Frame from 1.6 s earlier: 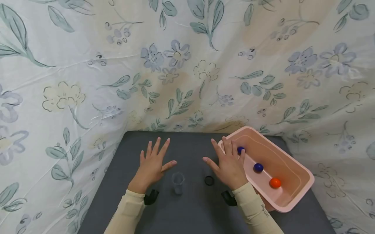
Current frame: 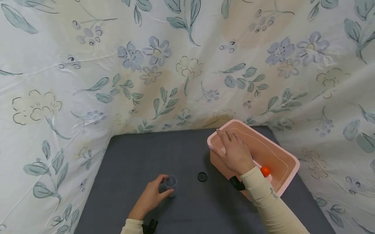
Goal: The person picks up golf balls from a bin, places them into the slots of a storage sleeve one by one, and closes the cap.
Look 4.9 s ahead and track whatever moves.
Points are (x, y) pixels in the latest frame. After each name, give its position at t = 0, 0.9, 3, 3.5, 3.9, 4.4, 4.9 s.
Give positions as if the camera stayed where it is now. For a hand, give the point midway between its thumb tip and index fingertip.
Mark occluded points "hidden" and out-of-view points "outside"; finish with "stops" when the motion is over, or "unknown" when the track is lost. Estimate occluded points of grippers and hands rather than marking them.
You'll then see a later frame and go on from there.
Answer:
clear plastic tube: (171, 185) (171, 180) (167, 173) stops
blue golf ball: (229, 145) (229, 145) hidden (230, 141) (228, 140) (223, 137) (212, 138)
left hand: (173, 185) (175, 181) (172, 175) (174, 175) (176, 176) (174, 174) (174, 172)
right hand: (216, 139) (229, 137) unknown

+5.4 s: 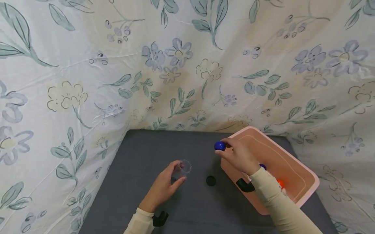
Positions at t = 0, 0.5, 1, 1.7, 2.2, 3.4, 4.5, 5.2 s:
clear plastic tube: (181, 170) (182, 170) (184, 171) (183, 171) (184, 174) (185, 175) stops
blue golf ball: (220, 146) (212, 152) (204, 157) (194, 163) (190, 167) (180, 182) stops
left hand: (186, 172) (186, 172) (188, 172) (190, 173) (191, 173) (191, 176) stops
right hand: (218, 148) (211, 152) (203, 158) (193, 164) (190, 168) (204, 160) (235, 142) (245, 139)

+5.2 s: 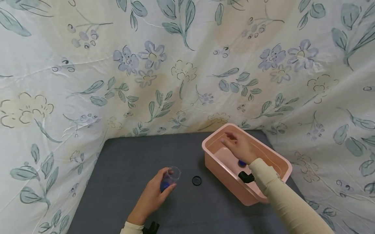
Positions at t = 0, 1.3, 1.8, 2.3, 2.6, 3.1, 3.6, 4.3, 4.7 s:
blue golf ball: (242, 162) (242, 162) (242, 162) (242, 162) (241, 161) (239, 159) (237, 154) (231, 150) (228, 147)
right hand: (224, 136) (236, 143) (241, 149) (242, 155) (243, 159) (242, 160) (239, 158) (229, 154) (226, 148)

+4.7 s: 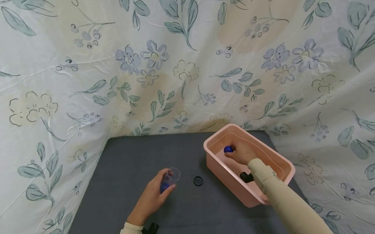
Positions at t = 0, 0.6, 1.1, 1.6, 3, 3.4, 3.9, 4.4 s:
blue golf ball: (229, 150) (220, 145) (213, 146) (203, 150) (183, 164) (181, 166) (178, 169) (176, 172)
right hand: (227, 151) (219, 148) (211, 148) (202, 153) (182, 166) (180, 167) (177, 171) (175, 173)

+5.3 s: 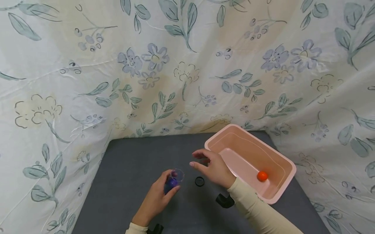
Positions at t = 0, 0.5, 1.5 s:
right hand: (192, 160) (210, 149) (231, 143)

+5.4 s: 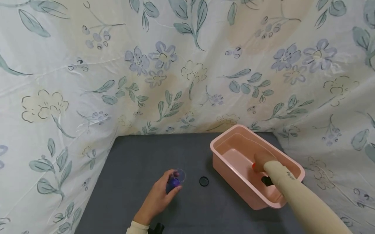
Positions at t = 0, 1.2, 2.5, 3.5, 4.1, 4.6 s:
orange golf ball: (255, 166) (235, 152) (188, 166) (178, 180) (173, 184) (174, 185)
right hand: (259, 168) (232, 155) (187, 167) (195, 161) (198, 175) (200, 180)

